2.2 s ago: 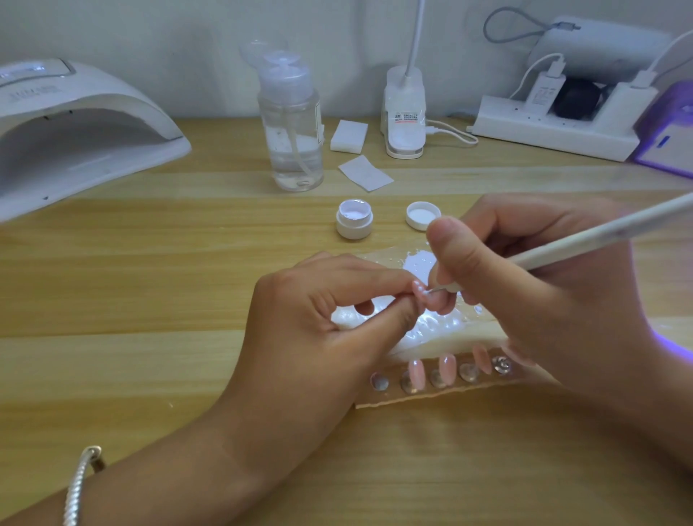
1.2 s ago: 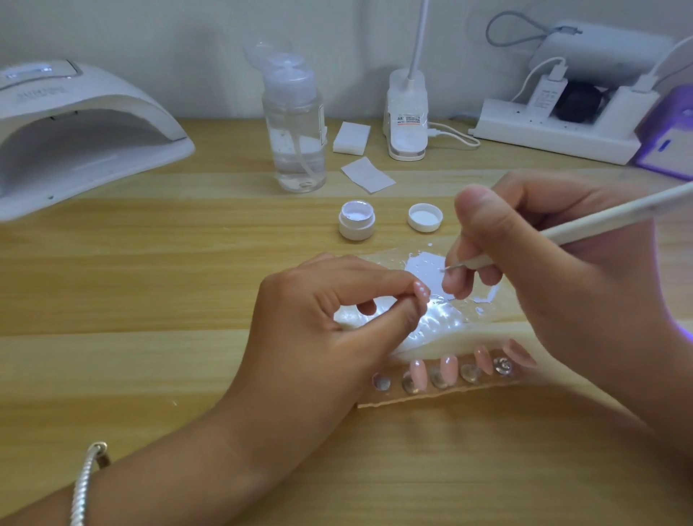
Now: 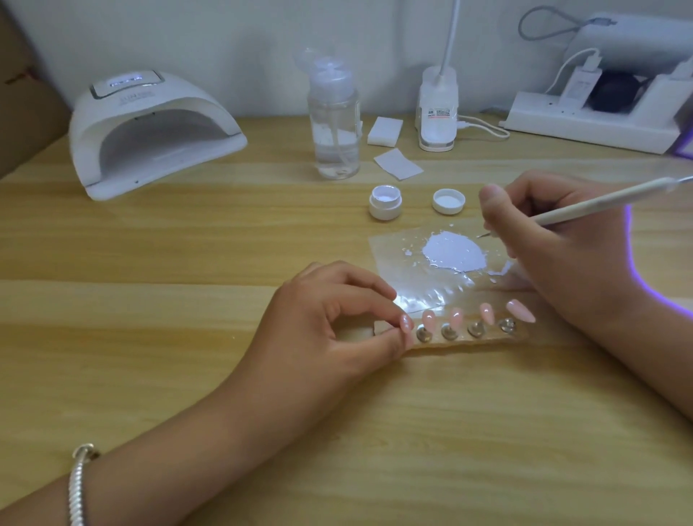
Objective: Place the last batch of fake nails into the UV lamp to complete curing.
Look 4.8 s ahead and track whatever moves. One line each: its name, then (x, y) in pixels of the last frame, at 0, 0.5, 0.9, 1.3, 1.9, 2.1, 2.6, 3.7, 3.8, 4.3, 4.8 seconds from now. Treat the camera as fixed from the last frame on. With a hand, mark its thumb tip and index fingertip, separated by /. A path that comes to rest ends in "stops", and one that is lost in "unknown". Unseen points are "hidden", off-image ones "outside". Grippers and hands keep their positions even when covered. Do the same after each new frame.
white dotting tool: (585, 207) (577, 209) (583, 201) (532, 204) (525, 208) (527, 206) (559, 174) (537, 198) (537, 199) (535, 200) (545, 186)
pink fake nail on metal stand: (427, 325) (427, 325) (427, 325) (429, 325) (421, 250) (418, 251) (423, 260) stops
left hand: (417, 338)/(418, 333) (412, 328)/(411, 333) (433, 347)/(434, 314) (440, 326)/(434, 327) (440, 267)/(428, 263) (443, 273)/(423, 264) (438, 263)/(444, 260) (438, 259)/(446, 269) (438, 261)/(445, 271) (438, 261)/(445, 271) (430, 259)/(435, 264)
right hand: (485, 189)/(501, 235) (483, 190)/(500, 235) (477, 186)/(498, 231) (484, 172)/(472, 230) (478, 181)/(470, 233) (480, 180)/(470, 233) (475, 148)/(462, 192) (435, 186)/(444, 234) (433, 186)/(442, 236) (431, 186)/(441, 235) (452, 168)/(457, 223)

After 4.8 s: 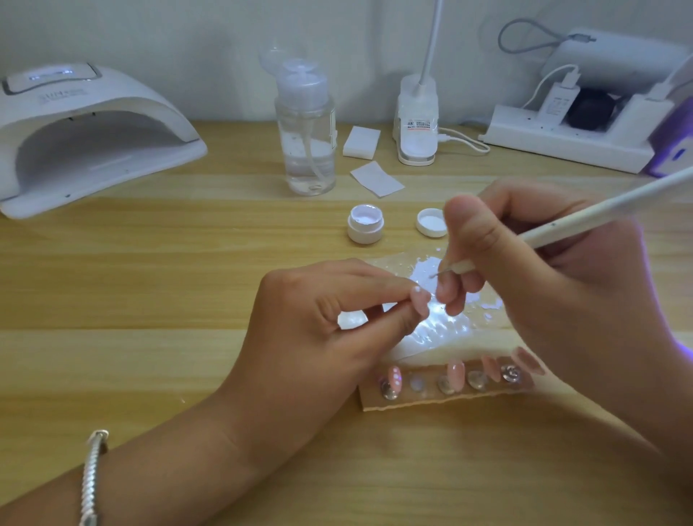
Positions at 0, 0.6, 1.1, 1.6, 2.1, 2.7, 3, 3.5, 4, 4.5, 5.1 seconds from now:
white dotting tool: (568, 227) (537, 222) (522, 228) (560, 212) (581, 232) (572, 245) (570, 246) (567, 245) (585, 217) (525, 227) (523, 229)
left hand: (424, 301)/(429, 306) (426, 303)/(428, 310) (435, 311)/(440, 328) (434, 310)/(438, 326) (433, 304)/(439, 304) (429, 310)/(437, 308) (430, 308)/(442, 306) (430, 307)/(438, 307) (428, 305)/(430, 313) (428, 306)/(432, 316) (434, 307)/(439, 317)
right hand: (454, 200)/(458, 263) (466, 202)/(478, 258) (453, 213)/(470, 260) (488, 176)/(471, 226) (451, 204)/(466, 272) (430, 226)/(451, 277) (435, 226)/(452, 281) (425, 233)/(451, 289) (472, 187)/(493, 256) (456, 206)/(467, 262) (454, 213)/(470, 264)

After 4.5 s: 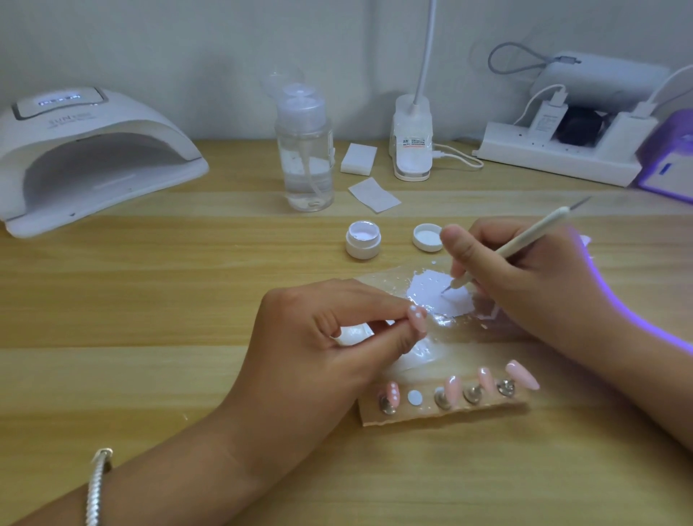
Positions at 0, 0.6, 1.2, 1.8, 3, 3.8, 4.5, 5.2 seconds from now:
white dotting tool: (516, 244) (514, 245) (571, 245) (559, 267) (575, 237) (605, 241) (597, 235) (508, 248)
pink fake nail on metal stand: (418, 320) (418, 321) (419, 317) (419, 314) (418, 315) (443, 396) (418, 392) (418, 392)
pink fake nail on metal stand: (449, 392) (449, 392) (449, 392) (449, 392) (449, 392) (449, 392) (453, 390) (413, 318)
left hand: (424, 322)/(428, 332) (429, 324)/(434, 333) (428, 321)/(427, 329) (423, 320)/(430, 320) (426, 322)/(426, 322) (457, 414)/(455, 411) (473, 402)/(467, 381) (454, 333)/(440, 323)
right hand: (449, 224)/(462, 276) (448, 230)/(465, 278) (448, 208)/(456, 258) (429, 236)/(446, 299) (454, 208)/(483, 275) (489, 209)/(498, 263) (482, 208)/(495, 260) (452, 223)/(468, 273)

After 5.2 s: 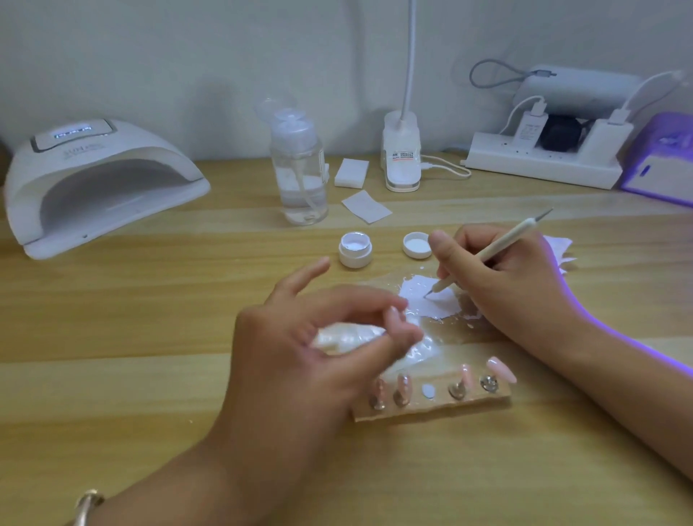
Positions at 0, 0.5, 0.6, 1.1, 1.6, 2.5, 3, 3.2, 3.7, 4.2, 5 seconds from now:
white dotting tool: (488, 253) (492, 251) (488, 253) (536, 232) (504, 265) (502, 260) (504, 260) (504, 260) (506, 256) (509, 227) (498, 244)
pink fake nail on metal stand: (394, 321) (372, 296) (372, 298) (391, 318) (401, 323) stops
left hand: (430, 333)/(417, 324) (393, 309)/(397, 296) (393, 309)/(400, 297) (408, 326)/(415, 319) (411, 326)/(420, 328) (411, 328)/(424, 328) (409, 327)/(422, 329) (409, 327)/(422, 329) (409, 328)/(418, 327) (410, 333)/(417, 335) (409, 330)/(408, 338)
right hand: (434, 232)/(454, 278) (443, 233)/(461, 276) (440, 236)/(459, 278) (433, 208)/(445, 264) (396, 242)/(425, 298) (391, 250)/(415, 302) (391, 251)/(415, 301) (392, 253)/(417, 302) (395, 245)/(423, 296) (453, 202)/(453, 267) (437, 236)/(446, 281)

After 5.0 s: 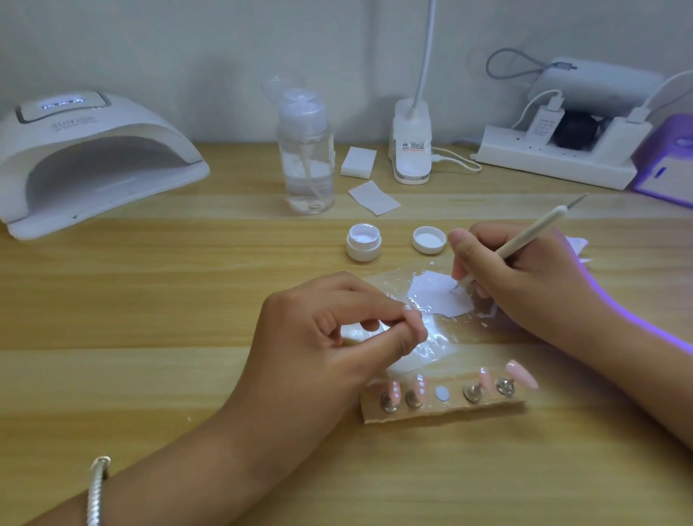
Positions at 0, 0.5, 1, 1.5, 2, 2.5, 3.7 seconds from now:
white dotting tool: (519, 242) (564, 262) hidden hidden hidden hidden (515, 248)

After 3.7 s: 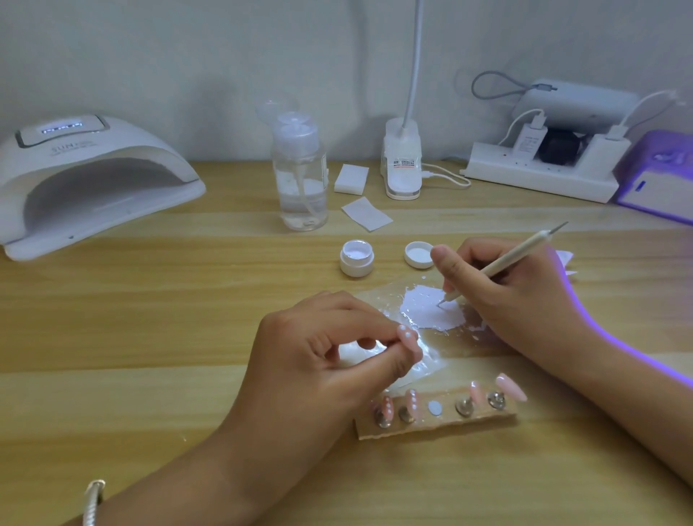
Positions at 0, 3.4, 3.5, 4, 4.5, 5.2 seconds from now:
white dotting tool: (501, 264) (493, 320) (496, 314) (652, 155) (565, 336) (568, 367)
pink fake nail on metal stand: (409, 341) (405, 334) (406, 330) (393, 316) stops
left hand: (422, 346)/(418, 363) (431, 326)/(423, 328) (416, 337)/(416, 334) (422, 336)/(421, 312) (416, 334)/(424, 315) (414, 336)/(422, 309)
right hand: (437, 247)/(457, 294) (391, 282)/(420, 342) (414, 268)/(436, 320) (549, 109)/(530, 137) (533, 295)/(505, 287) (545, 329)/(503, 318)

